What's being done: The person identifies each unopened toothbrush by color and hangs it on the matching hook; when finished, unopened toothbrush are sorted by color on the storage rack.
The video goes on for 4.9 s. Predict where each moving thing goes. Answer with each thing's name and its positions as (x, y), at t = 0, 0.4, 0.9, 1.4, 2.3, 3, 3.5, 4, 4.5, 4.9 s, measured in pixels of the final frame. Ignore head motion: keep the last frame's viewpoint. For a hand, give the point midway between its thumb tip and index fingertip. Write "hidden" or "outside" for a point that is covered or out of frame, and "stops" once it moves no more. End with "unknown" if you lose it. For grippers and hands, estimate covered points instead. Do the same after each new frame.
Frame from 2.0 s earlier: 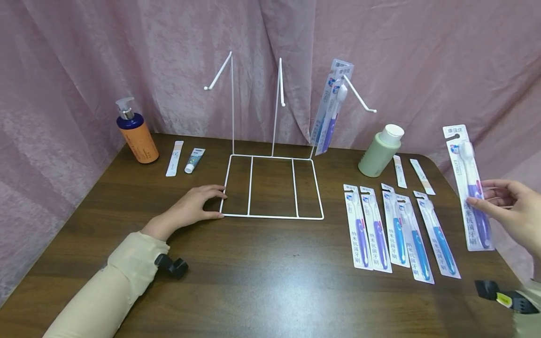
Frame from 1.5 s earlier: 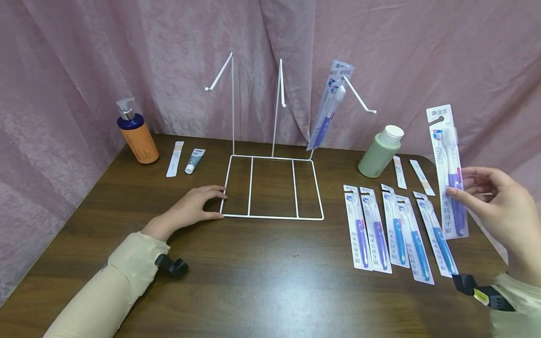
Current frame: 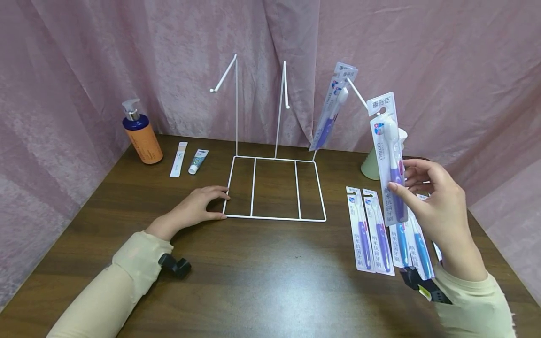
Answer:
purple toothbrush in blister pack: (389, 160) (378, 161) (370, 155) (361, 147) (345, 130) (340, 122) (338, 118) stops
right hand: (393, 174) (383, 175) (373, 169) (362, 160) (342, 142) (337, 133) (335, 131) (336, 131) (350, 129) (364, 133)

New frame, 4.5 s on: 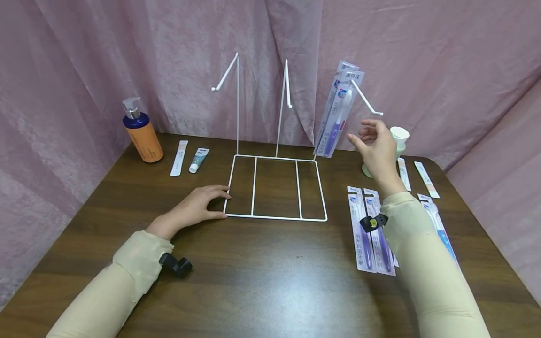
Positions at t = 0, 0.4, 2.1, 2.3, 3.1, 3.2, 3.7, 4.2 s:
right hand: (352, 129) (366, 133) (439, 188) (440, 197) (438, 226) (438, 228) (439, 233) (438, 237)

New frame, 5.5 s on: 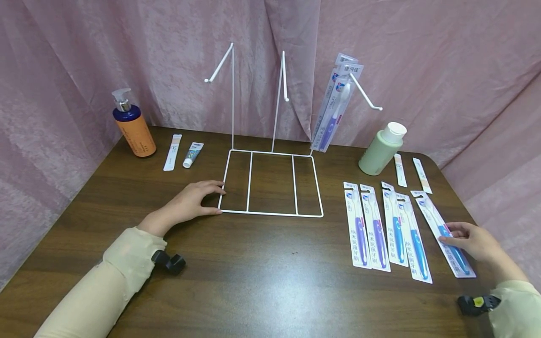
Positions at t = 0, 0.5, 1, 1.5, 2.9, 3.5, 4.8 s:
blue toothbrush in blister pack: (443, 234) (450, 231) (455, 221) (456, 206) (420, 156) (393, 153) (361, 145)
right hand: (440, 231) (448, 229) (452, 221) (455, 209) (416, 171) (391, 171) (357, 161)

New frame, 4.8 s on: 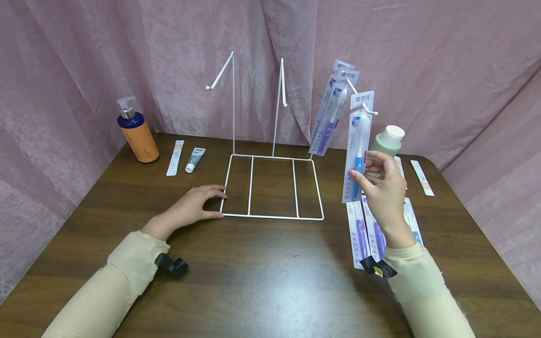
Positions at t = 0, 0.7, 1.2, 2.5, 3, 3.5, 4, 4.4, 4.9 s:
blue toothbrush in blister pack: (358, 147) (346, 131) (341, 124) (336, 119) stops
right hand: (356, 163) (341, 146) (337, 138) (339, 133) (348, 130) (356, 141) (384, 162) (402, 176) (416, 197)

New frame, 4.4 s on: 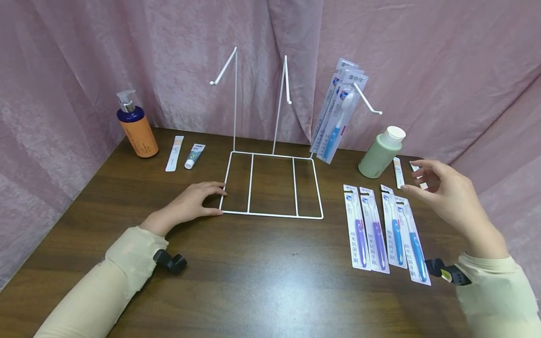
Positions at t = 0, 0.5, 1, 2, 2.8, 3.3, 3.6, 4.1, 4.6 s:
blue toothbrush in blister pack: (413, 240) (413, 240) (413, 240) (414, 240) (415, 239) (416, 240) (416, 240) (418, 239) (426, 231)
right hand: (404, 176) (416, 197) (417, 218) (410, 238) (412, 239) (415, 240) (416, 239) (416, 237) (424, 230)

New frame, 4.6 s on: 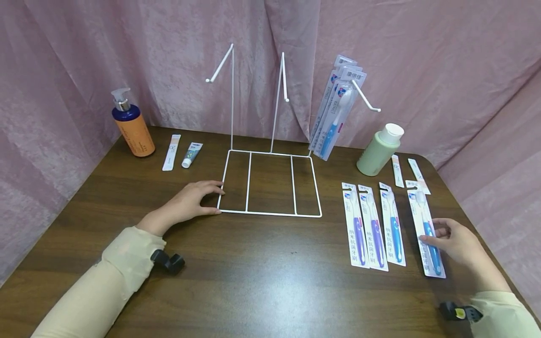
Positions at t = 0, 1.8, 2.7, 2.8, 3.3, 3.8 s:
blue toothbrush in blister pack: (425, 229) (414, 153) (326, 146) (319, 147) (300, 151) (292, 142)
right hand: (423, 228) (413, 172) (332, 166) (325, 167) (306, 167) (296, 157)

